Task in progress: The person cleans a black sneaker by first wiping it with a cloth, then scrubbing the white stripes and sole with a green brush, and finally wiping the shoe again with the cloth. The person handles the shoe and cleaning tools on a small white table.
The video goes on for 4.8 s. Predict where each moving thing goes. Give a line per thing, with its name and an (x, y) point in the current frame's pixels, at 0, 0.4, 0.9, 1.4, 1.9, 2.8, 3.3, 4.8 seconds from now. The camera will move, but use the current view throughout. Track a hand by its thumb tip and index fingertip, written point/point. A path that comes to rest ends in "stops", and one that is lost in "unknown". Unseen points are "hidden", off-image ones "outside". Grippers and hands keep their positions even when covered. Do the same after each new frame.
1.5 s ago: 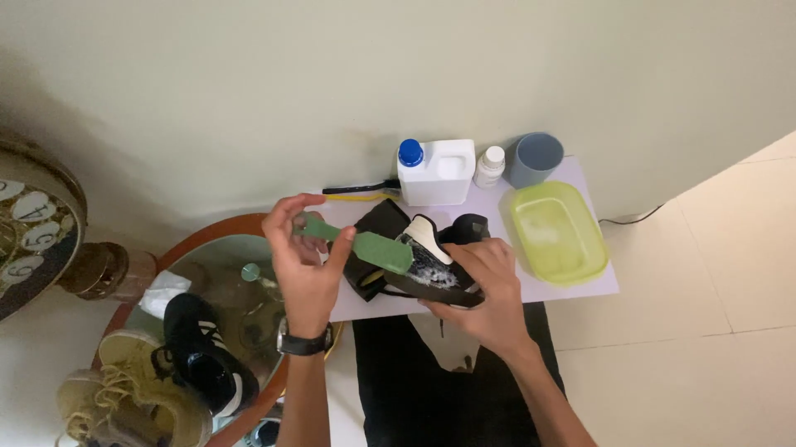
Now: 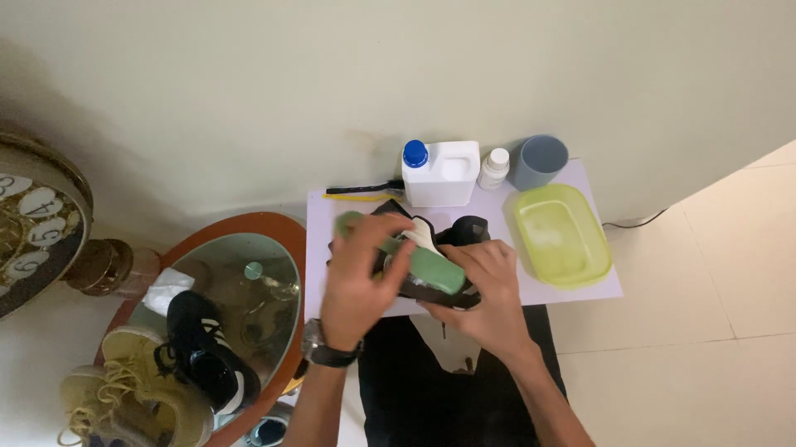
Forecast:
green scrub brush: (404, 255) (367, 233) (406, 260) (419, 273) (406, 265) (375, 240) (418, 262) (365, 246)
left hand: (414, 244)/(411, 223) (387, 227)/(358, 196) (436, 264)/(424, 232) (445, 277)/(436, 248) (432, 266)/(408, 229) (388, 230)/(355, 197) (442, 264)/(413, 221) (378, 239)/(350, 207)
right hand: (421, 298)/(439, 248) (426, 295)/(443, 245) (424, 296)/(436, 255) (427, 296)/(443, 249) (426, 296)/(444, 248) (440, 297)/(461, 242) (434, 294)/(459, 241) (431, 306)/(454, 257)

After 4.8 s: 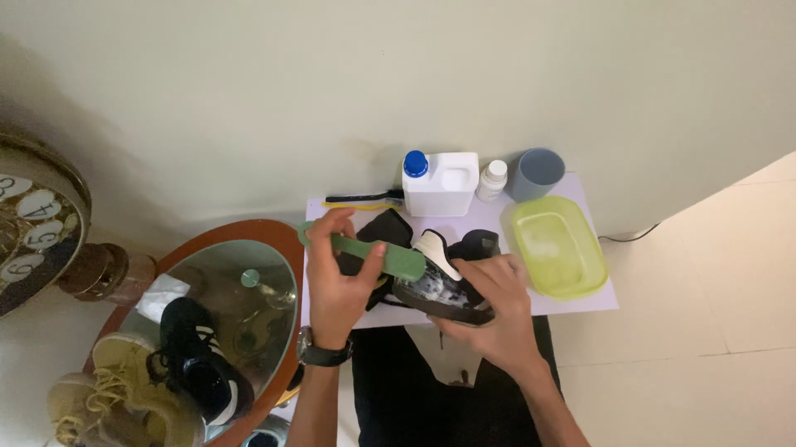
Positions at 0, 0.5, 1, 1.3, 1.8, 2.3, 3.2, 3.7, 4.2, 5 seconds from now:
black sneaker with white stripes: (451, 278) (459, 280) (461, 274) (457, 268) (461, 259) (459, 265) (459, 276) (460, 277) (464, 272) (455, 278)
green scrub brush: (366, 251) (392, 253) (389, 256) (431, 276) (439, 288) (428, 279) (381, 252) (387, 259) (409, 269) (371, 248)
left hand: (380, 244)/(352, 213) (410, 250)/(384, 214) (405, 253)/(376, 224) (457, 276)/(443, 245) (462, 294)/(463, 266) (454, 280)/(444, 252) (403, 250)/(383, 217) (409, 259)/(382, 219) (425, 269)/(399, 232) (385, 238)/(357, 204)

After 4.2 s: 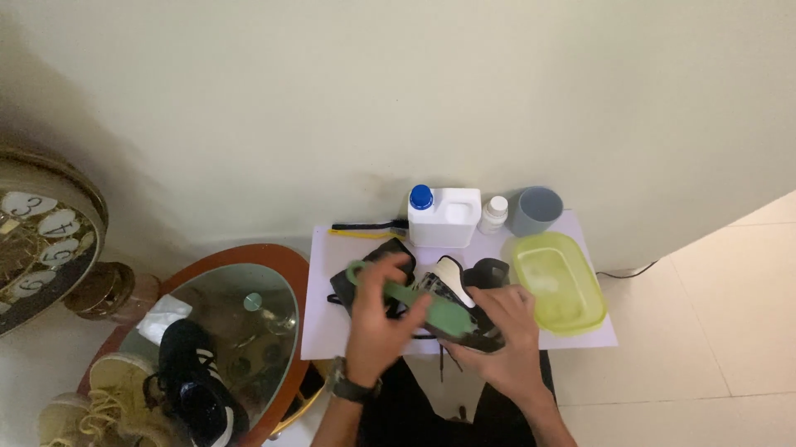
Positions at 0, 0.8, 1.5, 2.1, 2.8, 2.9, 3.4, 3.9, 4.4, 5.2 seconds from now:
green scrub brush: (413, 298) (376, 277) (418, 297) (419, 299) (432, 311) (391, 282) (394, 286) (373, 281) (387, 284) (398, 290)
left hand: (428, 299)/(405, 262) (391, 268)/(366, 234) (453, 300)/(440, 272) (446, 302)/(429, 271) (454, 310)/(440, 279) (417, 282)/(394, 249) (420, 288)/(404, 259) (399, 286)/(380, 259) (412, 292)/(392, 263) (420, 295)/(397, 269)
right hand: (440, 339)/(467, 292) (438, 337)/(464, 292) (429, 337)/(453, 291) (426, 338)/(452, 289) (435, 338)/(456, 291) (433, 340)/(453, 296) (430, 340)/(448, 300) (430, 340)/(444, 302) (434, 346)/(447, 311) (432, 354)/(450, 314)

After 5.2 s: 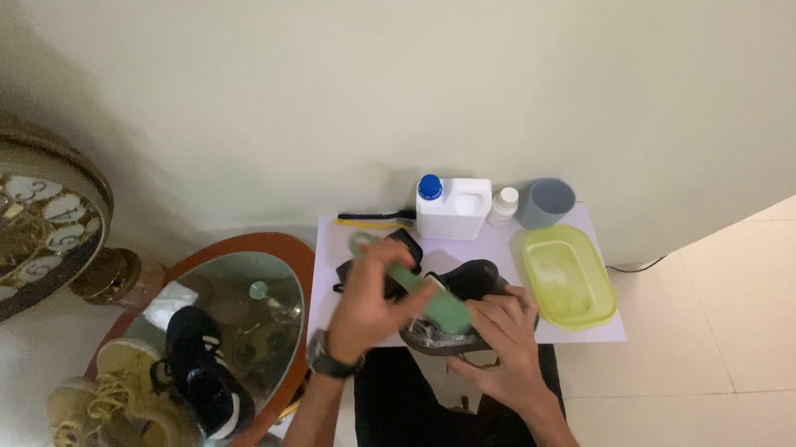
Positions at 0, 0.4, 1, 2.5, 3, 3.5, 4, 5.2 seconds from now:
black sneaker with white stripes: (468, 308) (466, 310) (469, 306) (551, 321) (554, 327) (549, 309) (477, 256) (425, 284)
green scrub brush: (413, 284) (409, 276) (405, 275) (527, 251) (538, 252) (553, 259) stops
left hand: (432, 288)/(408, 262) (429, 284)/(408, 253) (421, 279)/(400, 248) (527, 257)/(532, 248) (533, 257)/(547, 247) (456, 240)/(460, 229) (430, 276)/(403, 251) (375, 290)/(385, 276)
right hand: (441, 347)/(461, 308) (441, 347)/(456, 308) (442, 345)/(462, 306) (578, 332)/(604, 316) (583, 338)/(603, 327) (563, 317)/(593, 298) (453, 282)/(490, 253) (419, 320)/(430, 273)

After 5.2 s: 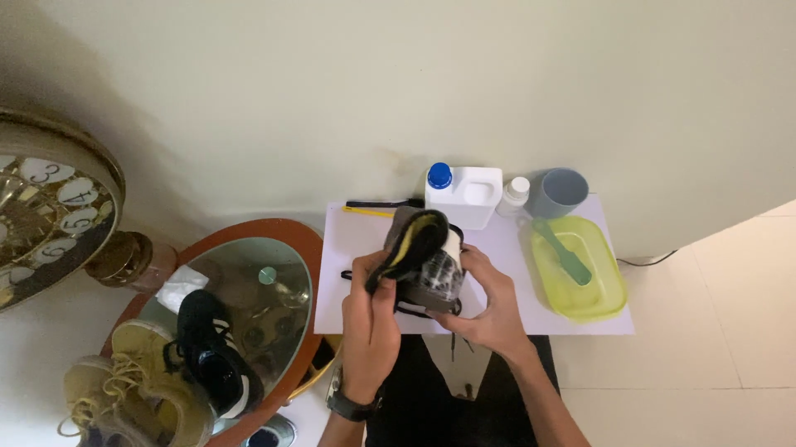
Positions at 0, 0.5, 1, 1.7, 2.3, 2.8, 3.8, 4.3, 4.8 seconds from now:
black sneaker with white stripes: (435, 273) (435, 297) (441, 269) (437, 275) (449, 278) (445, 281) (464, 288) (482, 290) (438, 279)
dark gray and yellow cloth: (410, 245) (412, 244) (397, 243) (400, 252) (456, 236) (364, 240) (440, 241) stops
left hand: (386, 278)/(396, 264) (417, 287)/(428, 270) (425, 301)/(427, 283) (423, 316)/(417, 309) (420, 246)/(443, 225) (336, 213)/(323, 201) (447, 266)/(471, 289) (468, 274)/(485, 295) (367, 258)/(381, 273)
right hand: (429, 309)/(441, 263) (418, 300)/(438, 241) (420, 284)/(433, 238) (422, 287)/(438, 244) (436, 292)/(461, 242) (445, 316)/(459, 281) (463, 306)/(469, 282) (486, 308)/(482, 260) (512, 283)/(521, 245)

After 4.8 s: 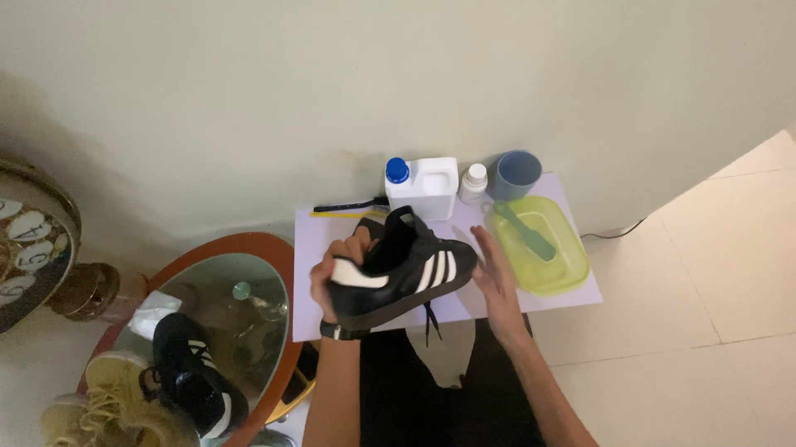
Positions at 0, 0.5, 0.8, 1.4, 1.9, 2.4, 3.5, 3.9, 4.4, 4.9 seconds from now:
black sneaker with white stripes: (400, 271) (410, 262) (416, 251) (409, 259) (409, 262) (414, 258) (417, 268) (444, 244) stops
left hand: (328, 258)/(344, 272) (312, 252)/(347, 235) (313, 264)/(352, 229) (312, 254)/(339, 234) (322, 254)/(346, 229) (330, 255)/(361, 227) (368, 229)/(384, 234) (418, 272)/(403, 227) (424, 272)/(414, 236) (423, 270)/(410, 236)
right hand: (472, 266)/(480, 228) (496, 252)/(476, 232) (506, 250)/(491, 227) (508, 249)/(481, 225) (471, 254)/(474, 223) (496, 251)/(484, 230) (451, 266)/(430, 249) (442, 280)/(460, 231) (451, 263)/(452, 232) (448, 258)/(451, 227)

